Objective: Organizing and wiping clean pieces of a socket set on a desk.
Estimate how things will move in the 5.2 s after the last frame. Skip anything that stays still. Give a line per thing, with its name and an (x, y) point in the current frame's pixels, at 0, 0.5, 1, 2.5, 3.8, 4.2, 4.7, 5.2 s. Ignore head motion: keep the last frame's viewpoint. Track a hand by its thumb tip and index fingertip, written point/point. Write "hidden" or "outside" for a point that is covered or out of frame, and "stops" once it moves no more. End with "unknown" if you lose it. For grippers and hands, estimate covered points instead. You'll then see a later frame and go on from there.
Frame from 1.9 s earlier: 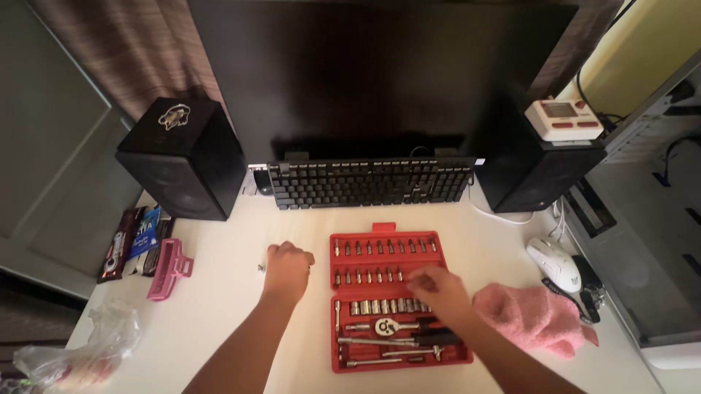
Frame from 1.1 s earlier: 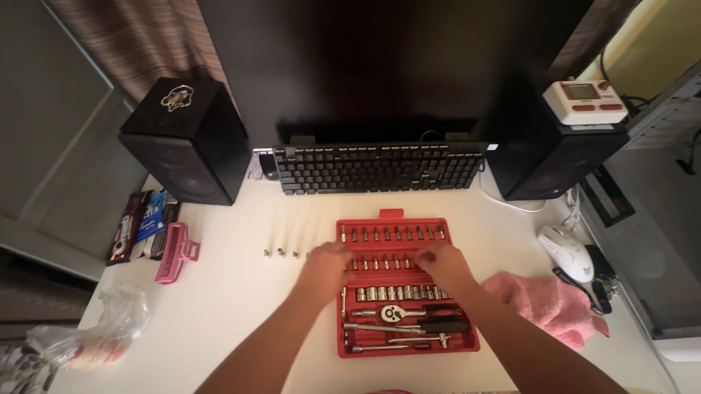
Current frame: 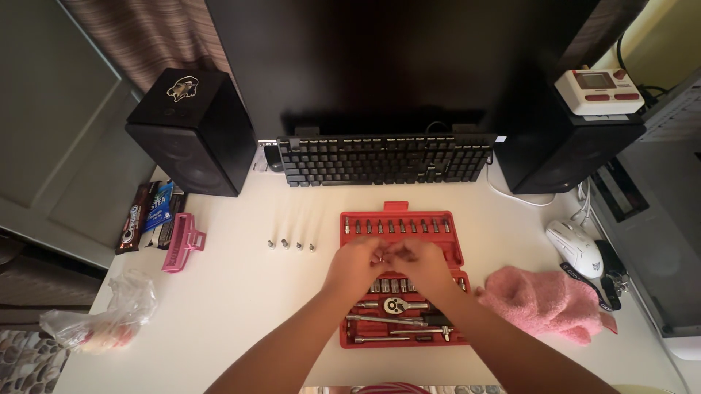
metal bit socket: (386, 255) hidden hidden (317, 254) stops
metal bit socket: (401, 257) (401, 257) (401, 257) (404, 262) (249, 264) (258, 269) stops
left hand: (389, 267)/(383, 251) (329, 245)/(331, 245) (321, 256)/(323, 251) (401, 279)/(393, 252) (258, 264)/(249, 257) (261, 273)/(251, 261) (346, 276)/(340, 264) (367, 289)/(361, 268)
right hand: (392, 258)/(391, 253) (407, 258)/(405, 246) (431, 258)/(430, 250) (410, 260)/(412, 256) (413, 260)/(411, 253) (403, 257)/(402, 254) (383, 256)/(393, 255) (397, 256)/(397, 253)

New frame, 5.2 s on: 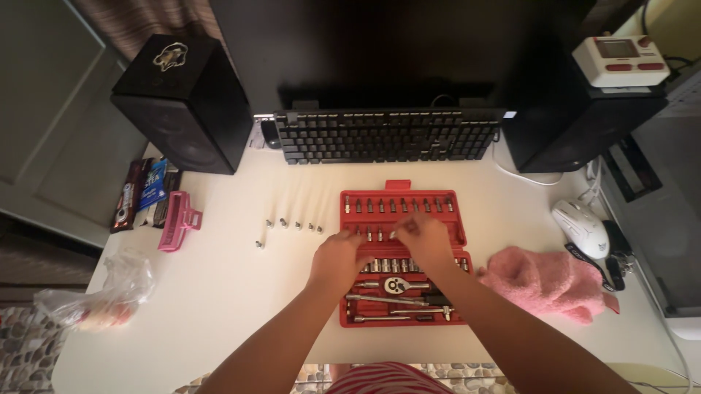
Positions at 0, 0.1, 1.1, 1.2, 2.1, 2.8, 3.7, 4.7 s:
metal bit socket: (393, 234) (387, 239) (269, 246) stops
metal bit socket: (380, 235) (380, 235) (380, 235) (380, 235) (376, 231) (375, 230) (387, 245) (288, 242)
left hand: (369, 261)/(362, 240) (377, 255)/(371, 238) (271, 250)/(265, 247) (269, 248)/(263, 245) (366, 287)/(360, 262) (358, 290)/(361, 279) (387, 259)/(378, 239) (289, 245)/(284, 243)
right hand: (399, 229)/(399, 226) (394, 235)/(394, 232) (405, 235)/(406, 229) (406, 235)/(407, 229) (370, 229)/(381, 229) (368, 226)/(379, 226) (390, 248)/(392, 244) (407, 256)/(406, 248)

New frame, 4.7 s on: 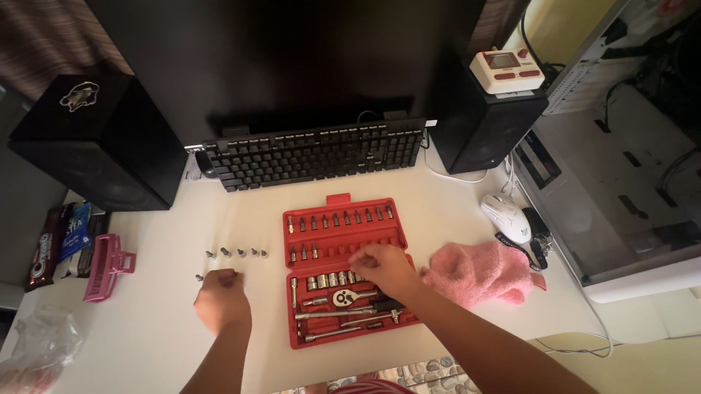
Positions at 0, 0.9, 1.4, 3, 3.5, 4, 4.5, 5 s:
metal bit socket: (218, 278) (218, 278) (218, 278) hidden hidden hidden (227, 260) (231, 260)
metal bit socket: (315, 253) (317, 250) (317, 245) (234, 272) (244, 274) (253, 276) (262, 278) (262, 278)
left hand: (238, 277)/(232, 276) (294, 293)/(293, 280) (295, 294)/(292, 282) (243, 275)/(235, 273) unknown
right hand: (355, 270)/(354, 263) (311, 252)/(325, 249) (312, 248)/(321, 246) (357, 256)/(352, 249) (358, 255)/(353, 248) (360, 259)/(354, 252) stops

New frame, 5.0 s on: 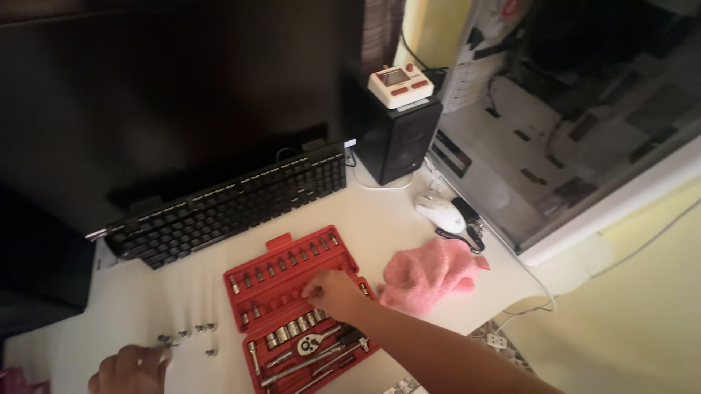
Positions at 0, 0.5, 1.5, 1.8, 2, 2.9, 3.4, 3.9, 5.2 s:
metal bit socket: (168, 346) (166, 347) (177, 355) (171, 359) (167, 362) (148, 375) stops
left hand: (163, 366)/(161, 353) (163, 361)/(155, 343) (178, 361)/(172, 350) (185, 361)/(185, 345) (188, 362)/(186, 349) (265, 300)/(248, 305) (260, 306)/(247, 312) (257, 310)/(246, 305) (242, 305)/(230, 307)
right hand: (313, 299)/(306, 294) (313, 300)/(307, 295) (315, 300)/(307, 295) (313, 300)/(306, 295) (313, 300)/(306, 295) (318, 318)/(306, 300) stops

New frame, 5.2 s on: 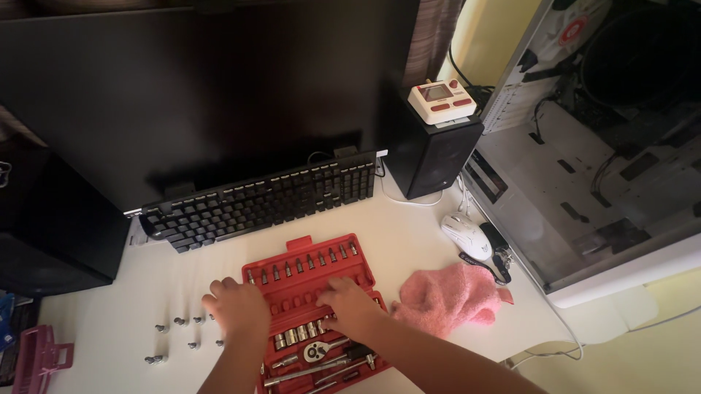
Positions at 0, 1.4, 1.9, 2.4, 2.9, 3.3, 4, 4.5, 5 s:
pink cloth: (449, 299) (449, 299) (449, 299) (449, 299) (450, 301) (360, 283) (334, 280) (311, 282) (352, 275)
metal bit socket: hidden (187, 344) (162, 383) stops
left hand: (255, 304)/(244, 304) (195, 338)/(192, 338) (164, 377)/(152, 383) (170, 379)/(145, 383) (273, 384)/(258, 357) (285, 384)/(275, 350) (275, 379)/(276, 361) stops
right hand: (325, 328)/(321, 305) (322, 330)/(318, 304) (322, 329)/(317, 304) (317, 325)/(316, 302) (423, 301)/(427, 284) (353, 279)/(354, 276) (313, 312)/(305, 307) (277, 329)/(267, 320) (327, 286)/(321, 291)

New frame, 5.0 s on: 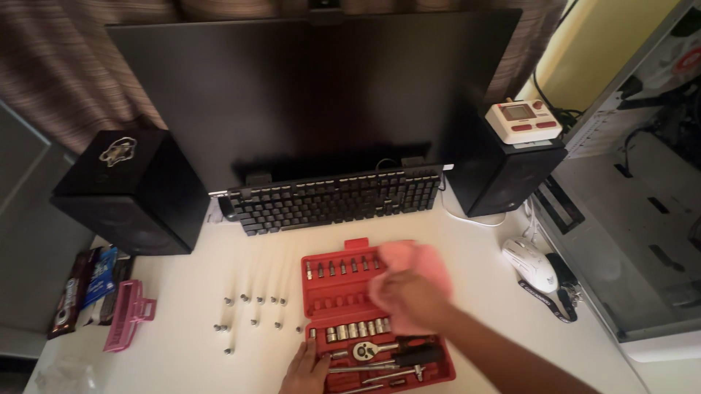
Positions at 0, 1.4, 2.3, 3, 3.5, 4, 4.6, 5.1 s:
pink cloth: (413, 282) (505, 280) (492, 317) stops
metal bit socket: (228, 301) hidden (414, 303) (411, 288) (414, 278) (421, 283) stops
left hand: (324, 367)/(326, 352) (369, 283)/(373, 279) (409, 303)/(407, 300) (370, 333)/(364, 319) (323, 376)/(320, 373) unknown
right hand: (388, 288)/(381, 292) (530, 289)/(525, 262) (503, 281)/(492, 267) (411, 300)/(411, 292) (415, 282)/(417, 279) (421, 295)/(421, 284) (383, 293)/(383, 278) (371, 308)/(371, 294)

